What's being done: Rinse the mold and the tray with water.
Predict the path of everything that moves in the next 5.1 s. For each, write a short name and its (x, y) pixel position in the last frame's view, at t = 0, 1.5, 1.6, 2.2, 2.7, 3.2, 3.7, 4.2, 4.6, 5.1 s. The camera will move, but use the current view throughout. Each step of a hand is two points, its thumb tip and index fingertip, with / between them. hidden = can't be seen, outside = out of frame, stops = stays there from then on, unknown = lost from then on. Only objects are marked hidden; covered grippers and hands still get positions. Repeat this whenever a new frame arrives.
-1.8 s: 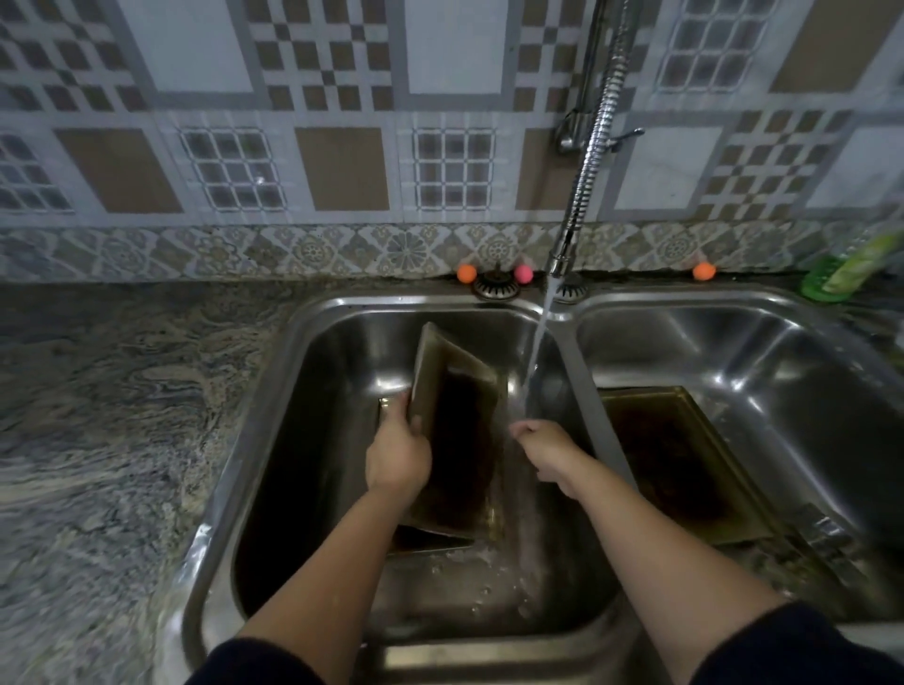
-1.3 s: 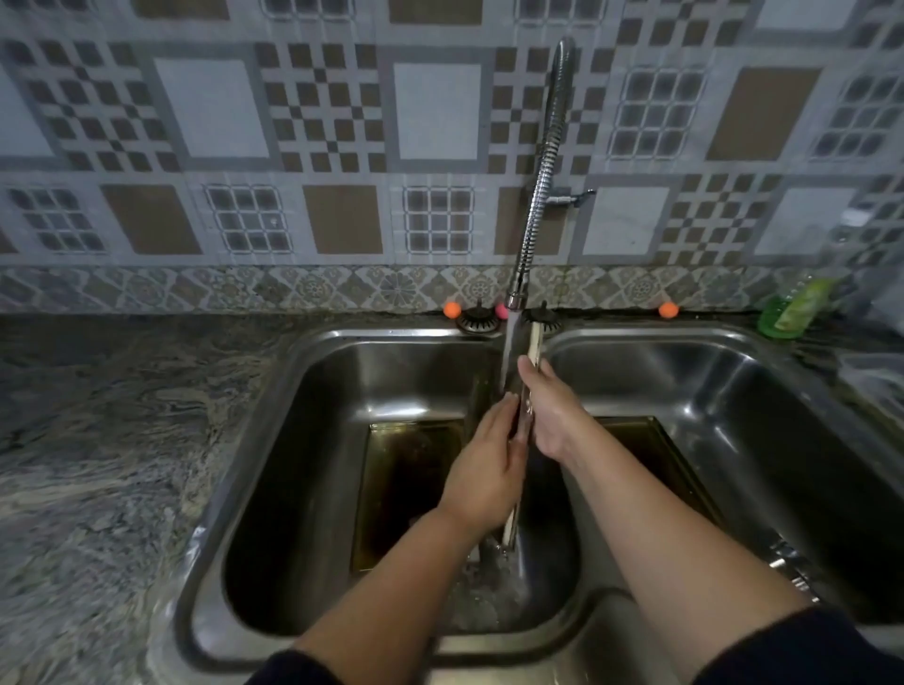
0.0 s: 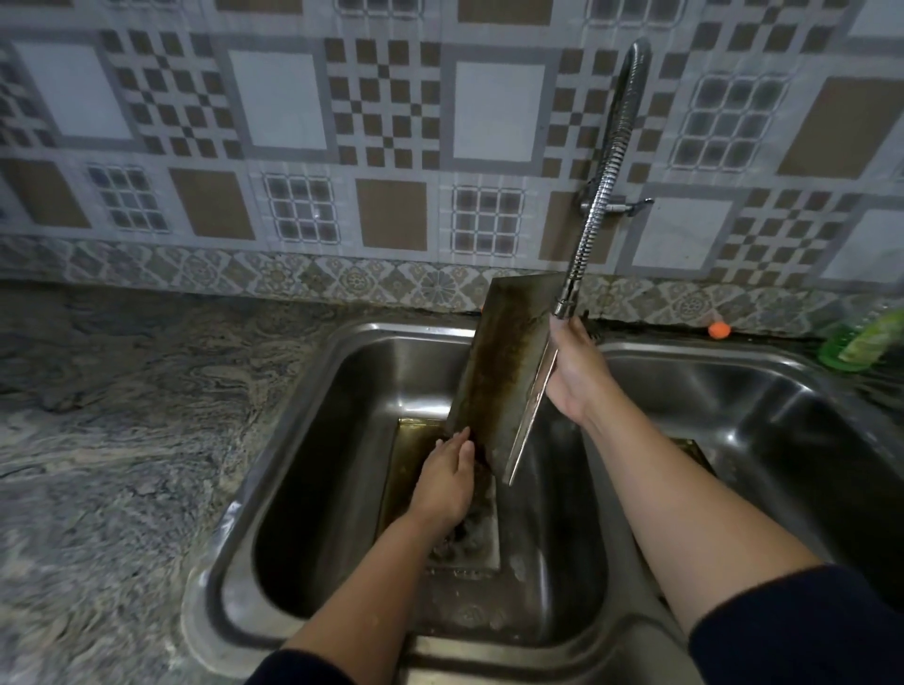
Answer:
stained metal baking tray: (506, 374) (519, 424) (533, 418) (720, 353) (699, 501) (664, 511) (684, 500) stops
stained metal baking tray: (410, 477) (410, 477) (410, 477) (410, 477) (410, 477) (410, 477) (410, 477) (410, 477) (429, 410) (459, 426)
left hand: (468, 439)/(466, 423) (451, 454)/(456, 422) (476, 443)/(475, 414) (614, 444)/(594, 417) (621, 452)/(593, 411) (622, 452)/(595, 408) (613, 449)/(591, 416) (410, 494)/(390, 465) (387, 491)/(386, 485) (414, 501)/(411, 510)
right hand: (548, 319)/(540, 310) (560, 391)/(559, 338) (567, 385)/(563, 328) (756, 331)/(765, 260) (721, 457)/(720, 422) (697, 480)/(698, 463) (625, 440)/(615, 422) (490, 513)/(488, 481) (498, 513)/(496, 477) (513, 519)/(517, 481)

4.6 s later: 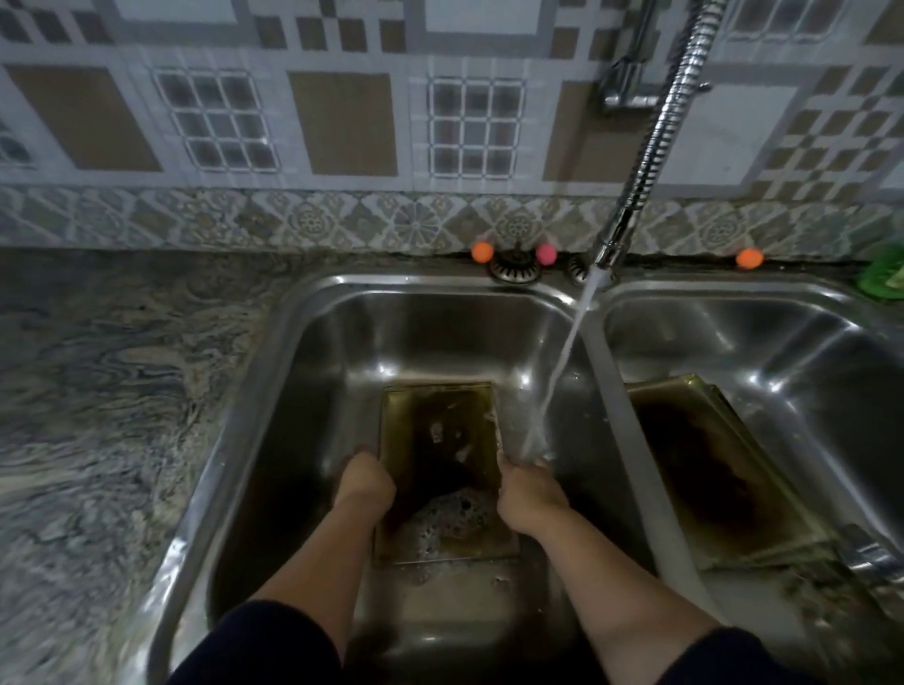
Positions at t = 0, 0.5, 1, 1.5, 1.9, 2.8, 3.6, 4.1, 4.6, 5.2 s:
stained metal baking tray: (442, 473) (467, 485) (466, 482) (486, 460) (569, 456) (527, 377) (486, 354) (443, 429) (541, 393) (688, 299)
left hand: (377, 475)/(375, 466) (409, 485)/(407, 497) (414, 480)/(388, 464) (458, 416)/(460, 390) (581, 424)/(569, 377) (468, 383)/(458, 356) (502, 438)/(489, 386) (374, 447)/(374, 436) (464, 434)/(493, 435) (630, 408)/(624, 391)
right hand: (506, 489)/(500, 446) (525, 496)/(524, 450) (517, 493)/(515, 455) (504, 443)/(502, 441) (569, 365)/(556, 364) (592, 320)/(587, 303) (494, 334)/(490, 316) (527, 456)/(504, 429) (596, 391)/(608, 308) (798, 315)/(855, 196)

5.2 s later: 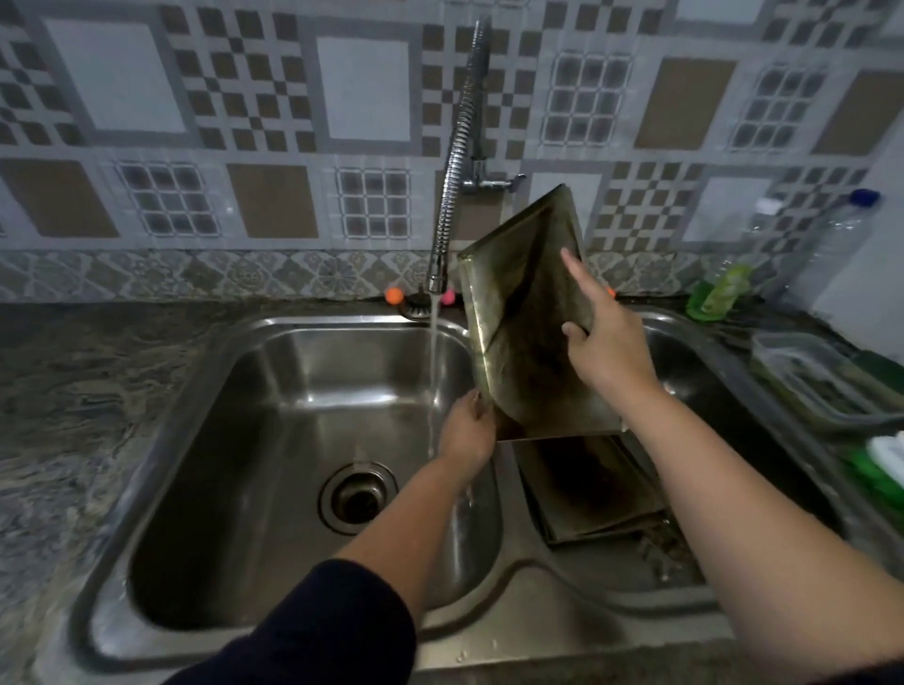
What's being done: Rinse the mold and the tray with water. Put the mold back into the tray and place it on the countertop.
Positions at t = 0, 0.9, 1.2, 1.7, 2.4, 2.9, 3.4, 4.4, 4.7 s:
stained metal baking tray: (537, 322) (580, 459) (567, 464) stops
bunch of metal cookie molds: (664, 548) (664, 548) (664, 548) hidden hidden hidden hidden (693, 533) (707, 541)
flexible chrome faucet spout: (458, 155) (458, 155) (458, 155) (458, 155) (460, 131) (459, 123) (466, 139) (453, 209) (453, 209)
left hand: (490, 404)/(491, 393) (509, 425)/(496, 384) (508, 424)/(495, 383) (441, 393)/(450, 380) (437, 204)/(469, 221) (442, 202)/(477, 232) (461, 272)/(432, 206) (709, 577)/(674, 562) (704, 557)/(713, 568)
right hand: (568, 321)/(572, 244) (607, 440)/(611, 392) (598, 450)/(598, 419) (525, 369)/(519, 351) (522, 171)/(518, 167) (515, 145)/(518, 179) (545, 322)/(553, 337) (706, 558)/(666, 506) (692, 543)/(677, 527)

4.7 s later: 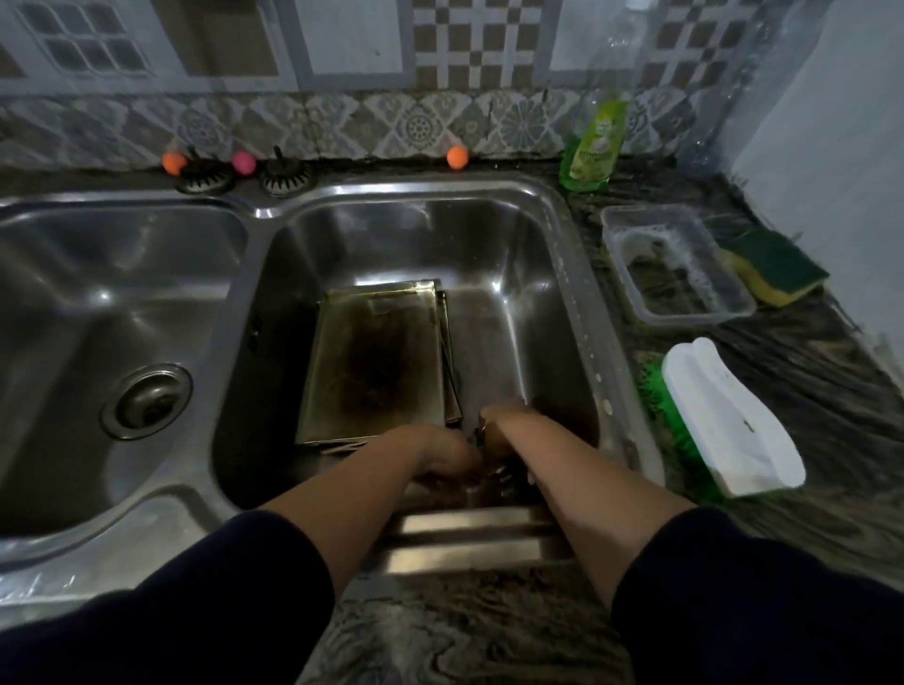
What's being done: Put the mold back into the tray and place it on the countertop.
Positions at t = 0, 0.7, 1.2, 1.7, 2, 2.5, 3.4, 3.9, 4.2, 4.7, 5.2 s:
stained metal baking tray: (377, 364) (377, 364) (377, 364) (377, 364) (388, 371) (396, 372) (398, 372) (399, 371) (389, 321) (364, 219) (299, 36)
bunch of metal cookie molds: (487, 455) (475, 367) (376, 349) (385, 335) (388, 335) (383, 339) (385, 340) (385, 338) (376, 293) (344, 197) (277, 10)
left hand: (478, 471)/(474, 484) (467, 337)/(470, 352) (355, 327)/(359, 336) (342, 323)/(329, 317) (339, 339)/(308, 345) (374, 340)/(319, 337) (386, 370)/(327, 322) (387, 365)/(344, 319) (381, 327)/(338, 270) (361, 248)/(293, 162) (316, 106)/outside
right hand: (486, 454)/(487, 435) (468, 368)/(466, 334) (373, 360)/(387, 311) (410, 329)/(417, 308) (415, 322)/(436, 318) (414, 345)/(419, 344) (406, 347)/(460, 314) (405, 343)/(431, 315) (403, 296)/(425, 268) (382, 200)/(400, 145) (332, 28)/outside

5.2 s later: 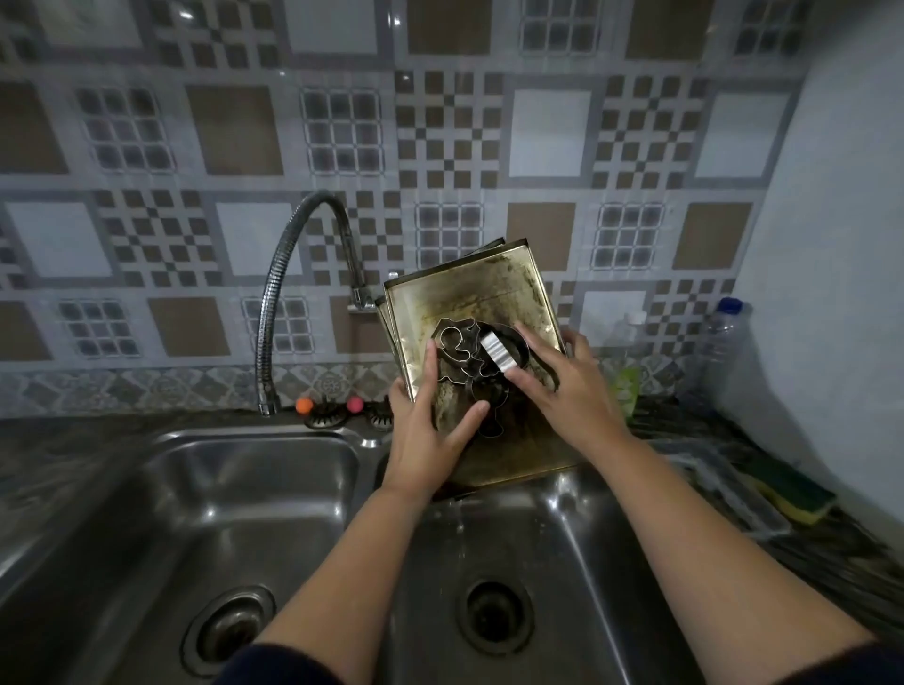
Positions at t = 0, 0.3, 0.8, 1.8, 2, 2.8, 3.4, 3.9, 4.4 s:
stained metal baking tray: (483, 370) (483, 338) (475, 303) (455, 281) (439, 303) (460, 443) outside outside outside
bunch of metal cookie molds: (477, 362) (475, 331) (471, 302) (454, 289) (443, 310) (452, 418) (264, 661) outside outside
left hand: (489, 403)/(428, 336) (489, 372)/(424, 303) (487, 345)/(415, 279) (476, 333)/(397, 270) (468, 353)/(391, 290) (463, 462)/(401, 375) outside/(215, 591) outside outside
right hand: (507, 370)/(517, 320) (508, 339)/(518, 282) (506, 311)/(515, 250) (491, 297)/(502, 229) (481, 320)/(491, 253) (489, 424)/(511, 363) (306, 642)/(351, 574) outside outside

